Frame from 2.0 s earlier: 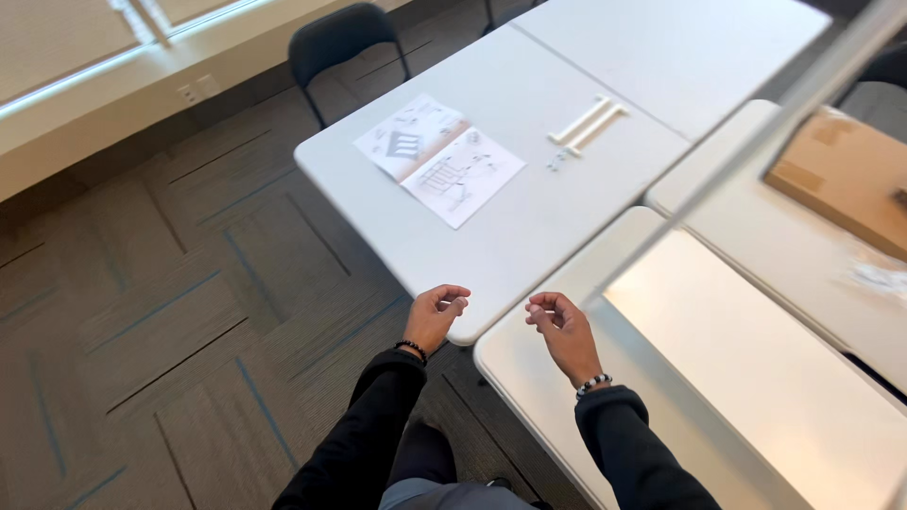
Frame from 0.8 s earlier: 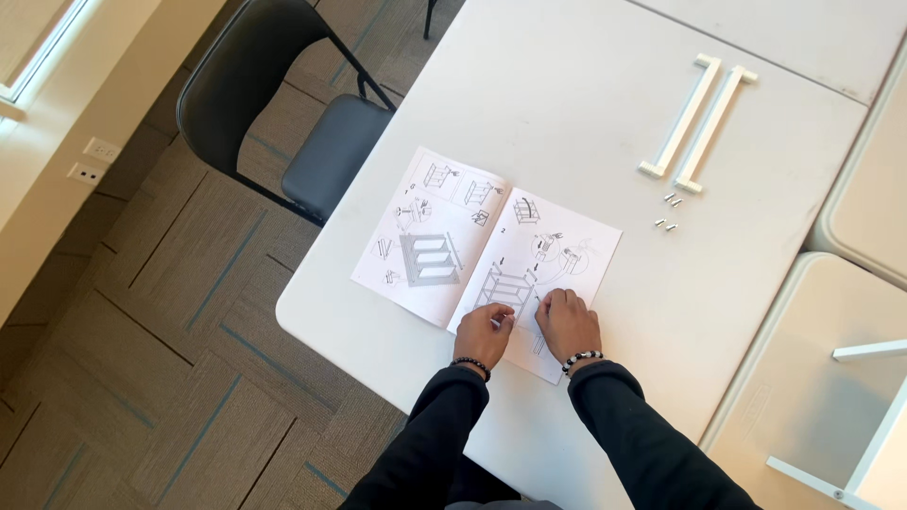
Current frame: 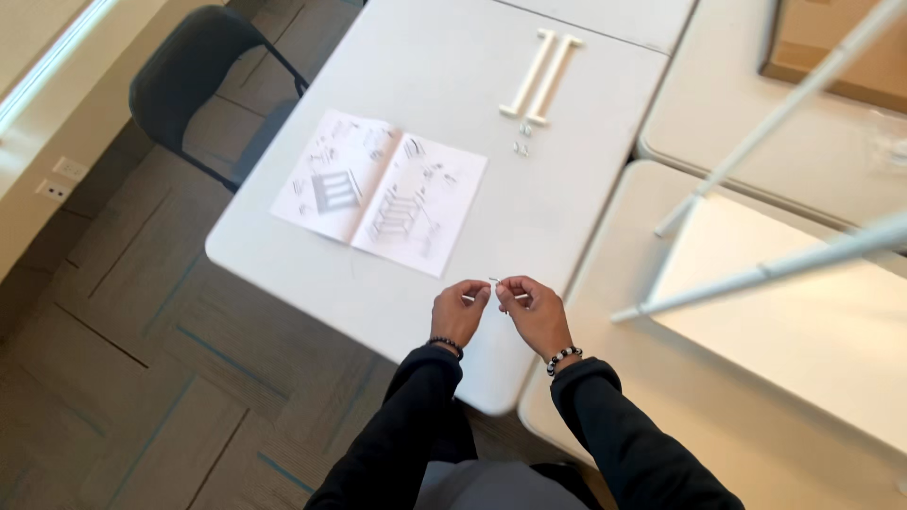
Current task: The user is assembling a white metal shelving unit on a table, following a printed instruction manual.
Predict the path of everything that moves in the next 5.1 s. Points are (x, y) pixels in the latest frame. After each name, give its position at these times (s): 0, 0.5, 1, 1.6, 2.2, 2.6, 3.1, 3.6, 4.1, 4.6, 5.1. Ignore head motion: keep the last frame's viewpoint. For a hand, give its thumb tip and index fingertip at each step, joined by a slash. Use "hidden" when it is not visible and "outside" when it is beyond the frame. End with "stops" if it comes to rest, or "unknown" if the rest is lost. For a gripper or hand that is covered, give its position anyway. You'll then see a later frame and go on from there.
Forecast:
silver L-shaped hex key: (499, 286) (761, 408) outside outside outside outside outside outside outside outside outside
small thin metal tool: (469, 299) (647, 388) outside hidden hidden hidden hidden hidden hidden hidden hidden
left hand: (486, 290)/(487, 288) (675, 394)/(674, 387) outside outside outside outside outside outside outside outside outside
right hand: (499, 291)/(498, 288) (768, 413)/(755, 405) outside outside outside outside outside outside outside outside outside

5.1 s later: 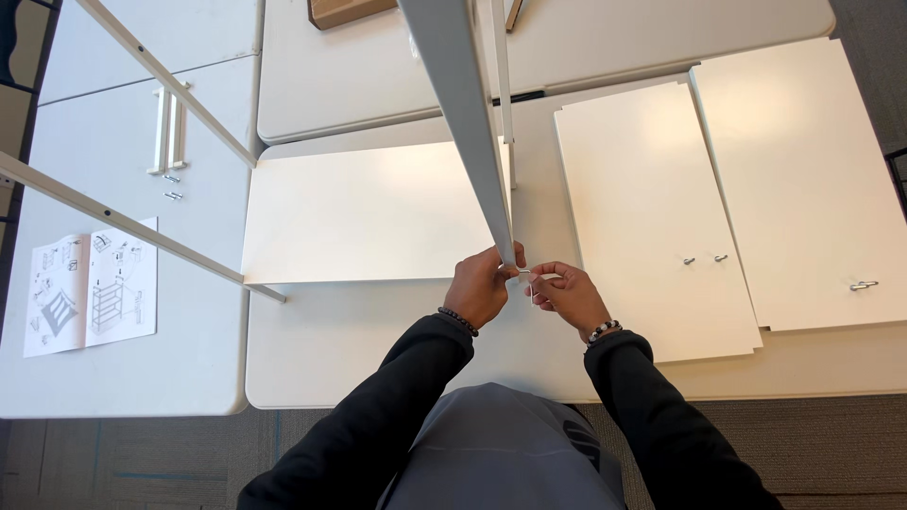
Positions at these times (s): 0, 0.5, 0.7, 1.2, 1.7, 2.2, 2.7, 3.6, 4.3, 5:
silver L-shaped hex key: (527, 280) (522, 279) (530, 282) (530, 288) (530, 282) (525, 270) (531, 269) (540, 239) (547, 156) (529, 138)
left hand: (509, 268)/(520, 264) (510, 272)/(520, 267) (512, 271)/(520, 267) (509, 268)/(517, 266) (510, 269)/(519, 263) (506, 271)/(517, 269) (512, 269)/(520, 271) (504, 284)/(521, 271) (508, 149)/(493, 102) (508, 125)/(505, 111)
right hand: (532, 281)/(532, 275) (525, 267)/(523, 294) (521, 261)/(522, 284) (532, 303)/(520, 274) (530, 278)/(524, 289) (540, 259)/(528, 272) (536, 274)/(530, 270) (534, 248)/(533, 241) (544, 165)/(540, 159) (531, 143)/(528, 138)

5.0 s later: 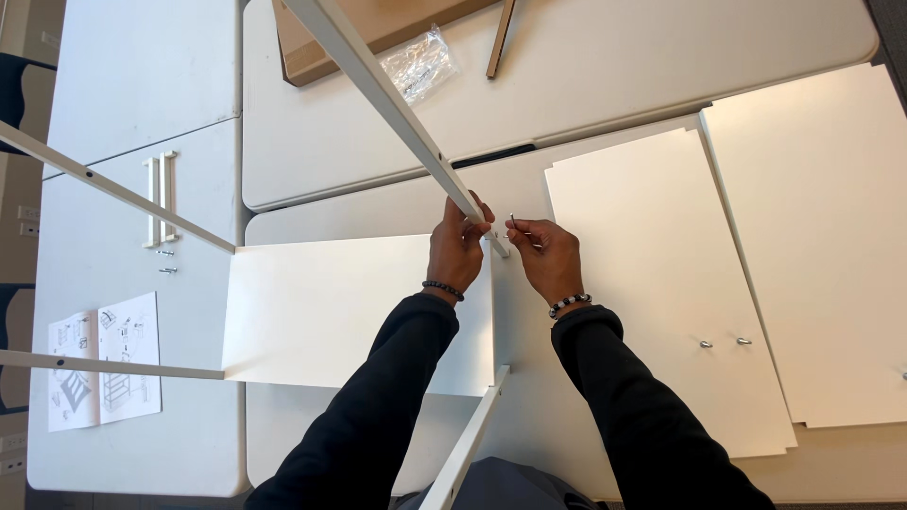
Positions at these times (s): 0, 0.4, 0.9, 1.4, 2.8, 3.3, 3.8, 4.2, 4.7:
silver L-shaped hex key: (512, 222) (504, 224) (503, 218) (505, 235) (513, 241) (500, 245) (498, 242) (516, 238) (488, 290)
left hand: (484, 218)/(479, 205) (477, 231)/(474, 220) (479, 234)/(482, 222) (480, 235)/(485, 224) (476, 238)/(479, 227) (475, 236)/(479, 224) (474, 236)/(479, 224) (474, 234)/(477, 222) (472, 295)/(480, 277)
right hand: (514, 229)/(511, 221) (506, 228)/(504, 221) (502, 227)/(502, 222) (511, 236)/(503, 225) (503, 235)/(503, 235) (503, 240)/(502, 261) (505, 258)/(500, 271) (523, 240)/(517, 258) (488, 295)/(489, 286)

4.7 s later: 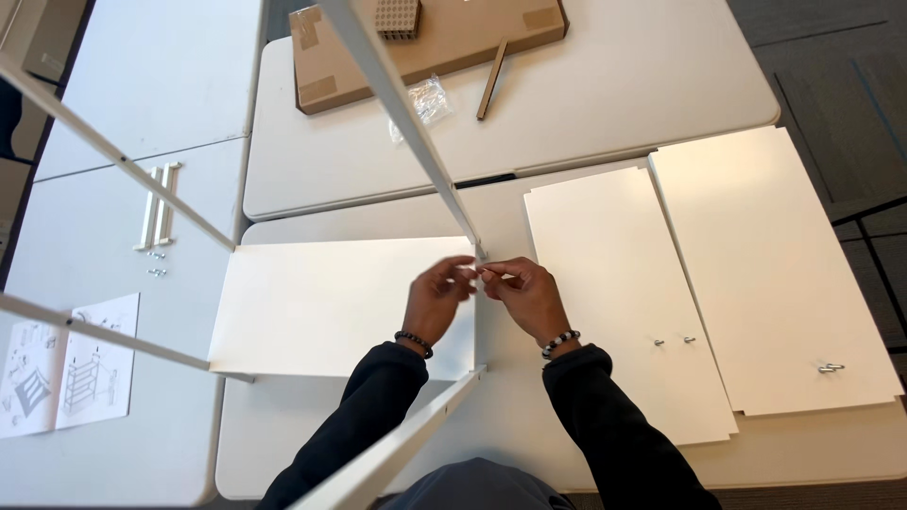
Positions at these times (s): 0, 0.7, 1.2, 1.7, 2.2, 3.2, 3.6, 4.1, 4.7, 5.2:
silver L-shaped hex key: (480, 269) (413, 338) (247, 432) outside (122, 468) (180, 387) (178, 379) (188, 376) (195, 376) (197, 376)
small thin metal tool: hidden (524, 358) hidden hidden hidden hidden hidden hidden (161, 385) (160, 383)
left hand: (465, 277)/(473, 261) (417, 345)/(414, 325) (248, 451)/(257, 414) outside (114, 476)/(128, 466) (177, 393)/(185, 390) (173, 379)/(182, 384) (183, 376)/(190, 383) (188, 381)/(198, 377) (191, 379)/(200, 376)
right hand: (480, 271)/(481, 267) (485, 327)/(480, 326) (275, 483)/(284, 481) (106, 509)/(118, 500) (85, 412)/(113, 343) (162, 375)/(154, 373) (179, 376)/(161, 376) (176, 379)/(161, 375) (156, 379)/(152, 375) (155, 377)/(150, 374)

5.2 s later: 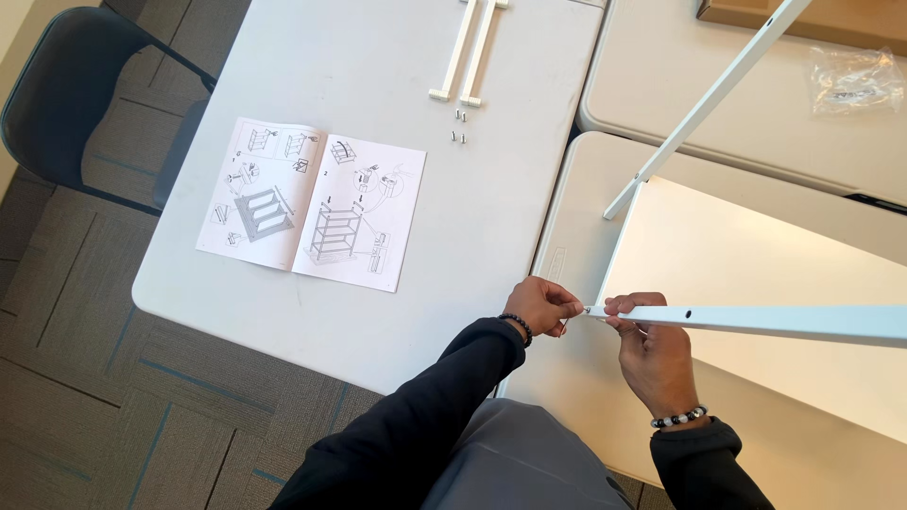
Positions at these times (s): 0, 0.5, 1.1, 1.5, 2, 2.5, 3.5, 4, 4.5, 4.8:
silver L-shaped hex key: (580, 310) (576, 312) (587, 287) (574, 318) (584, 294) (576, 308) (578, 289) (578, 299) (575, 328) (573, 332)
left hand: (575, 311)/(576, 309) (575, 327)/(581, 311) (575, 304)/(585, 288) (572, 316)/(582, 311) (583, 264)/(591, 281) (568, 277)/(572, 312) (586, 306)/(585, 295) (586, 321)/(586, 302) (583, 349)/(580, 333) (582, 352)/(579, 336)
right hand: (615, 314)/(623, 310) (618, 314)/(626, 309) (616, 313)/(625, 310) (616, 313)/(623, 310) (617, 313)/(625, 309) (616, 313)/(623, 311) (614, 317)/(623, 315) (614, 329)/(622, 328) (613, 369)/(610, 365) (617, 366)/(613, 362)

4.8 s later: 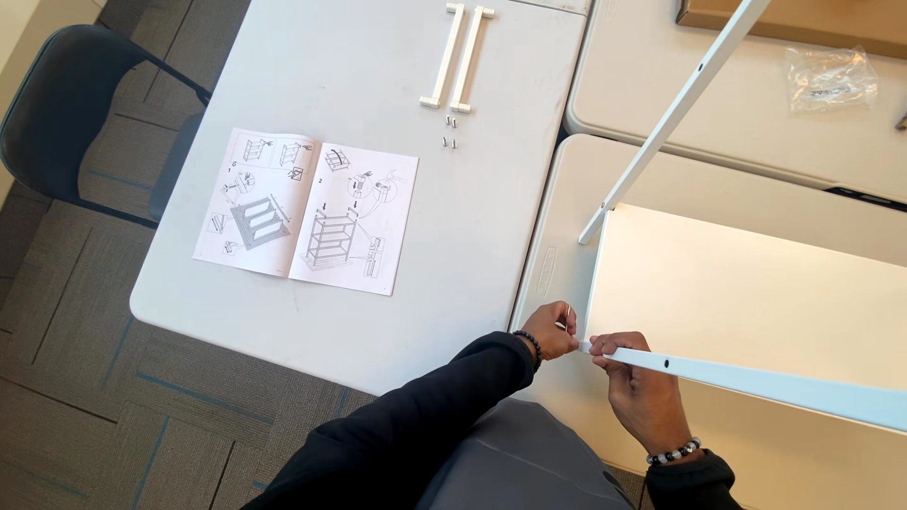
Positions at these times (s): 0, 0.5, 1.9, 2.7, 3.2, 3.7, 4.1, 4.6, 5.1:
silver L-shaped hex key: (564, 326) (566, 328) (551, 287) (553, 219) (583, 207) (590, 207) (592, 209) (585, 231) (582, 228)
left hand: (574, 345)/(570, 330) (576, 346)/(570, 332) (557, 287)/(555, 284) (559, 227)/(559, 220) (586, 215)/(585, 211) (589, 215)/(587, 212) (596, 223)/(591, 216) (584, 241)/(573, 226) (591, 190)/(597, 199)
right hand: (606, 355)/(601, 350) (606, 357)/(600, 353) (628, 315)/(618, 305) (612, 192)/(619, 188) (619, 217)/(626, 206) (616, 222)/(622, 210) (615, 221)/(621, 211) (616, 219)/(621, 209) (611, 225)/(617, 215)

